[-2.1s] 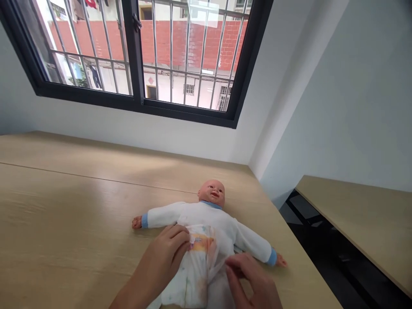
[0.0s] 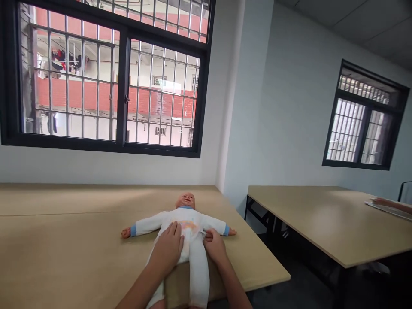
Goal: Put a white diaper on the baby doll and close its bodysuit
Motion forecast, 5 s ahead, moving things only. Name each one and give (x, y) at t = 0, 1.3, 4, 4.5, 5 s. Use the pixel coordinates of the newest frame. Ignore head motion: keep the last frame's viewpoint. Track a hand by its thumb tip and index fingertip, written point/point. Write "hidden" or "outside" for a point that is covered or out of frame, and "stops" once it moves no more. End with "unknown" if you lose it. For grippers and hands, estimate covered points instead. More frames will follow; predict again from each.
baby doll in white bodysuit: (183, 236) (183, 236) hidden (176, 228) (173, 226)
white patterned diaper: (185, 239) (187, 233) (180, 235) (180, 236) (177, 233)
left hand: (181, 237)/(185, 228) (187, 222)/(187, 233) unknown
right hand: (206, 241)/(204, 234) (205, 227)/(202, 225) (189, 238)/(189, 226) (189, 222)/(189, 218) (191, 222)/(189, 217)

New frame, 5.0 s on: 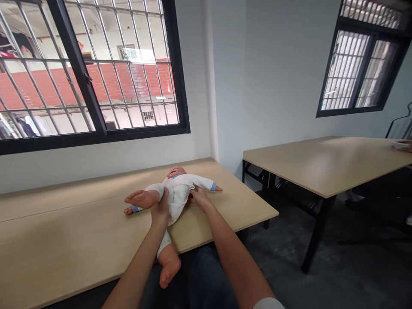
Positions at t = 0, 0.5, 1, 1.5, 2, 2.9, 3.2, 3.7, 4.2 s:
right hand: (188, 190)/(187, 187) (185, 195)/(185, 190) (184, 198)/(184, 199) (186, 206)/(182, 197) (185, 195)/(186, 196) (189, 196)/(188, 195) (187, 199)/(187, 196) stops

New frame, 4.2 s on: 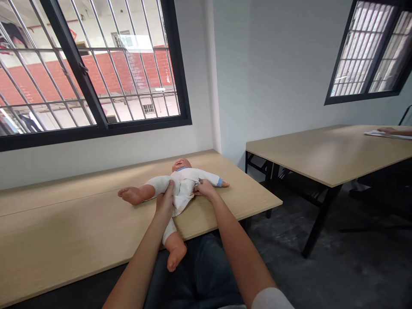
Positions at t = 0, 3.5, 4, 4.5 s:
white patterned diaper: (182, 195) (183, 187) (184, 185) (185, 183)
right hand: (193, 190)/(193, 186) (191, 184)/(194, 182) (194, 187)/(194, 180) (196, 180)/(196, 182)

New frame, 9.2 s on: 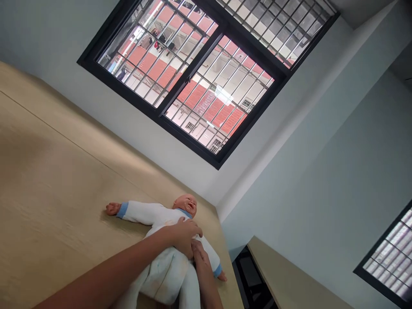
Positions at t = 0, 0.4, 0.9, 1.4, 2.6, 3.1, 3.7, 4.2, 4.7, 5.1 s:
white patterned diaper: (169, 268) (157, 241) (158, 232) (156, 236) stops
left hand: (189, 256)/(201, 239) (161, 205)/(164, 206) (148, 211)/(144, 213) unknown
right hand: (193, 243)/(188, 243) (177, 229)/(174, 225) (187, 229)/(185, 231) (189, 233)/(179, 229) (177, 236)/(182, 252) unknown

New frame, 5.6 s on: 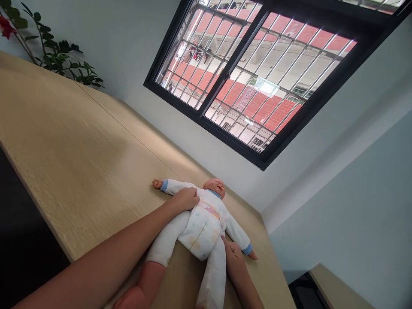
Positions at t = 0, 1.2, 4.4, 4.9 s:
right hand: (221, 236)/(226, 257) (220, 236)/(224, 256) (224, 243)/(233, 259) (223, 245)/(230, 259)

